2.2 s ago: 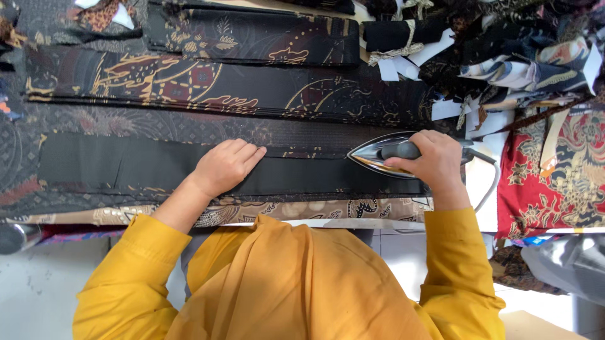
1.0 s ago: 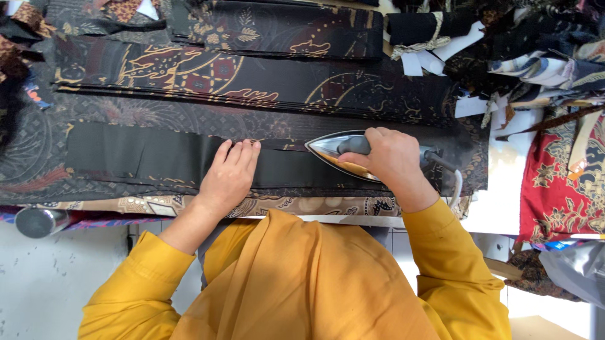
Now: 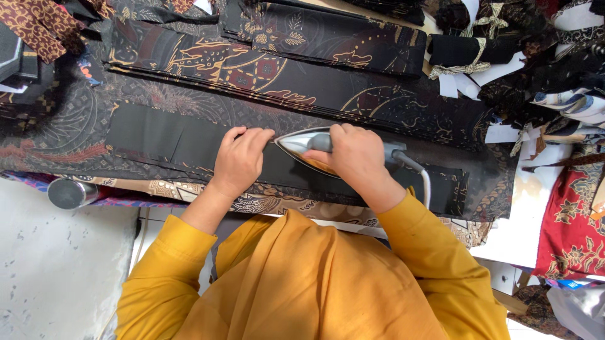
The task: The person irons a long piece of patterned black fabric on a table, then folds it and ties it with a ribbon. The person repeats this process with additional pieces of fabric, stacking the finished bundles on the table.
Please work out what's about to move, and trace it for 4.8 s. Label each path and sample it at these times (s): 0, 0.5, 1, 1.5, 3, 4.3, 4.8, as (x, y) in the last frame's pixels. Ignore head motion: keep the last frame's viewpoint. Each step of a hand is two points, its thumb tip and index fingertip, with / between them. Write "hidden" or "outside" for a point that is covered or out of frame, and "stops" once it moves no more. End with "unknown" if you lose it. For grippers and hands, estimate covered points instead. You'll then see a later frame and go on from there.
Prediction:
steel and grey clothes iron: (333, 152) (364, 159) (568, 185) (568, 192) (568, 192) (360, 157) (346, 152)
long black batik fabric strip: (282, 161) (288, 160) (266, 157) (277, 160) (324, 167) stops
left hand: (260, 146)/(270, 131) (273, 156)/(277, 138) (266, 153)/(271, 135) (258, 154)/(261, 140) (281, 154)/(295, 139) (270, 162)/(284, 139) (257, 150)/(270, 141)
right hand: (305, 158)/(337, 142) (340, 161)/(371, 154) outside/(596, 193) (478, 183)/(483, 187) (344, 175)/(340, 146) (337, 161)/(369, 148) (320, 154)/(348, 142)

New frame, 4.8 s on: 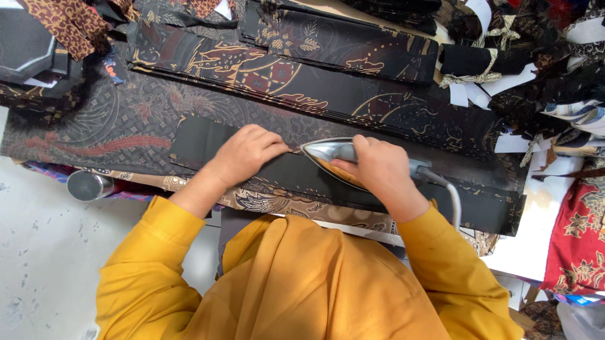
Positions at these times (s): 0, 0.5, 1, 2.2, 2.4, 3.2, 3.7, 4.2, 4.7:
steel and grey clothes iron: (357, 162) (332, 153) (301, 144) (235, 121) (228, 121) (311, 156) (343, 186) outside (592, 232)
long black batik fabric strip: (331, 176) (321, 176) (314, 174) (295, 165) (293, 164) (315, 171) (333, 181) (360, 191) (364, 196)
left hand: (272, 155)/(285, 147) (228, 143)/(239, 132) (208, 135)/(215, 126) (152, 111)/(155, 103) (149, 112)/(151, 102) (188, 139)/(174, 109) (206, 134)/(203, 117) (363, 175)/(365, 167) (376, 181)/(377, 176)
right hand: (332, 162)/(360, 152) (306, 157)/(334, 144) (273, 150)/(299, 130) (202, 121)/(227, 102) (195, 122)/(219, 103) (286, 156)/(312, 144) (322, 189)/(348, 174) outside (535, 209)/(547, 215)

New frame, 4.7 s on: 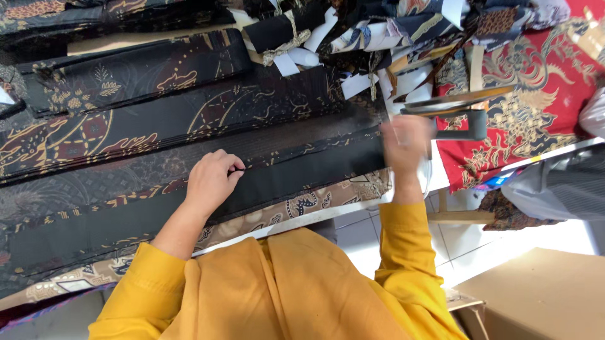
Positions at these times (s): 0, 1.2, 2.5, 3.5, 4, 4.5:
long black batik fabric strip: (236, 194) (193, 187) (168, 136) (182, 131) (178, 123) (186, 119)
long black batik fabric strip: hidden hidden (206, 211) (206, 211) (206, 211) (230, 195)
left hand: (241, 174)/(240, 169) outside outside outside (50, 231)/(25, 218) unknown
right hand: (385, 125)/(395, 126) (388, 108)/(389, 104) (353, 109)/(351, 107) (353, 106)/(353, 103) (367, 104)/(370, 100) (394, 138)/(400, 136)

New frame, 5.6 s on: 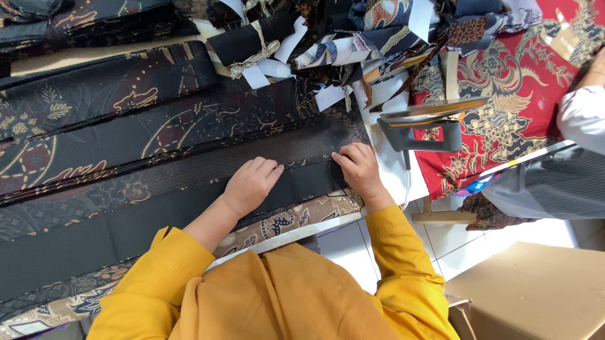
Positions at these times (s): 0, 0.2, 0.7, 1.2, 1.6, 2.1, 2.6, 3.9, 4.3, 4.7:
steel and grey clothes iron: (427, 125) (427, 125) (427, 125) (430, 117) (376, 152) (334, 158) (314, 166) (240, 181) (221, 188) (193, 194)
long black batik fabric strip: (170, 219) (170, 220) (176, 224) (180, 215) (174, 221) (145, 236) (132, 240) (128, 238) (126, 240) (120, 246)
left hand: (271, 181)/(280, 167) (270, 181)/(279, 167) (298, 182)/(322, 160) (304, 178)/(329, 157) (302, 195)/(318, 171) (225, 201)/(235, 190) (225, 203)/(232, 189) (126, 238)/(132, 221) (115, 241)/(121, 225) (86, 248)/(92, 233)
right hand: (339, 159)/(334, 155) (338, 158)/(332, 154) (352, 166)/(341, 156) (436, 124)/(450, 119) (348, 151)/(368, 142) (308, 166)/(330, 156) (282, 171)/(304, 163) (203, 206)/(219, 183) (181, 212)/(196, 190) (147, 223)/(163, 198)

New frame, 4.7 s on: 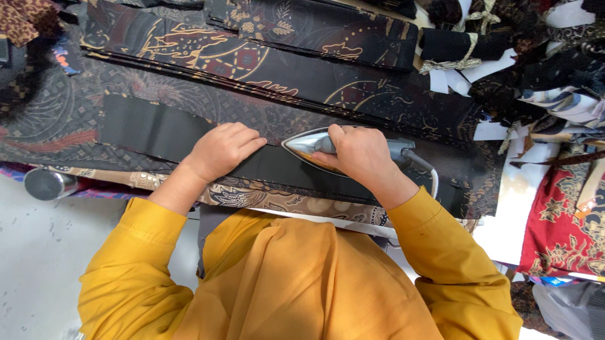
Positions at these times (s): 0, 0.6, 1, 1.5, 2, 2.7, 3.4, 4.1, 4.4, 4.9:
steel and grey clothes iron: (338, 152) (342, 158) (322, 150) (285, 137) (280, 136) (248, 130) (201, 120) (165, 110) (154, 110) (232, 131)
long black batik fabric strip: (274, 163) (277, 168) (272, 164) (271, 159) (258, 156) (257, 160) (257, 157) (253, 154) (257, 155) (266, 158)
left hand: (250, 150)/(263, 140) (221, 147)/(234, 135) (222, 149)/(234, 137) (205, 141)/(212, 125) (116, 113)/(108, 100) (155, 133)/(163, 120) (101, 124)/(108, 114) (78, 118)/(80, 111) (63, 108)/(61, 98) (126, 128)/(83, 98)
right hand: (312, 157)/(338, 144) (317, 157)/(344, 144) (296, 154)/(324, 139) (257, 142)/(280, 124) (250, 142)/(275, 123) (218, 133)/(241, 112) (170, 126)/(194, 100) (133, 117)/(151, 89) (118, 116)/(136, 88) (201, 136)/(224, 112)

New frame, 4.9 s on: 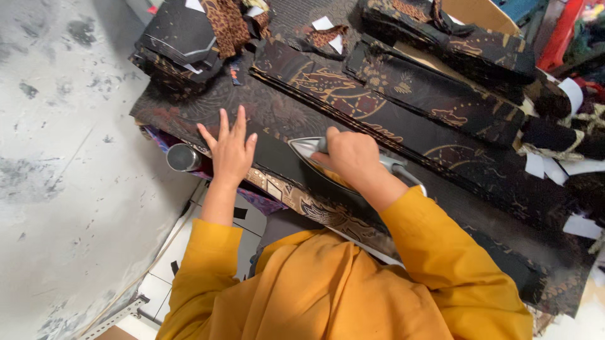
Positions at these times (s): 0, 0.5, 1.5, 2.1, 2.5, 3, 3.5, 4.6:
steel and grey clothes iron: (338, 162) (579, 286) outside stops
long black batik fabric strip: (354, 194) (359, 200) (382, 182) (394, 123) (402, 128) (407, 128) hidden hidden
stack of long black batik strips: (393, 125) (393, 125) (393, 125) (393, 125) (393, 125) (407, 134) (433, 133) (370, 197)
left hand: (256, 136)/(241, 107) (244, 135)/(238, 109) (241, 101)/(243, 100) (266, 57)/(258, 33) (262, 66)/(260, 41) (290, 92)/(298, 81) (301, 99)/(305, 82) (354, 146)/(360, 121)
right hand: (312, 159)/(337, 146) (586, 277)/outside (550, 269)/(553, 269) (544, 219)/(544, 218) (540, 230)/(541, 229) (533, 234)/(540, 220) outside (554, 276)/(552, 268)

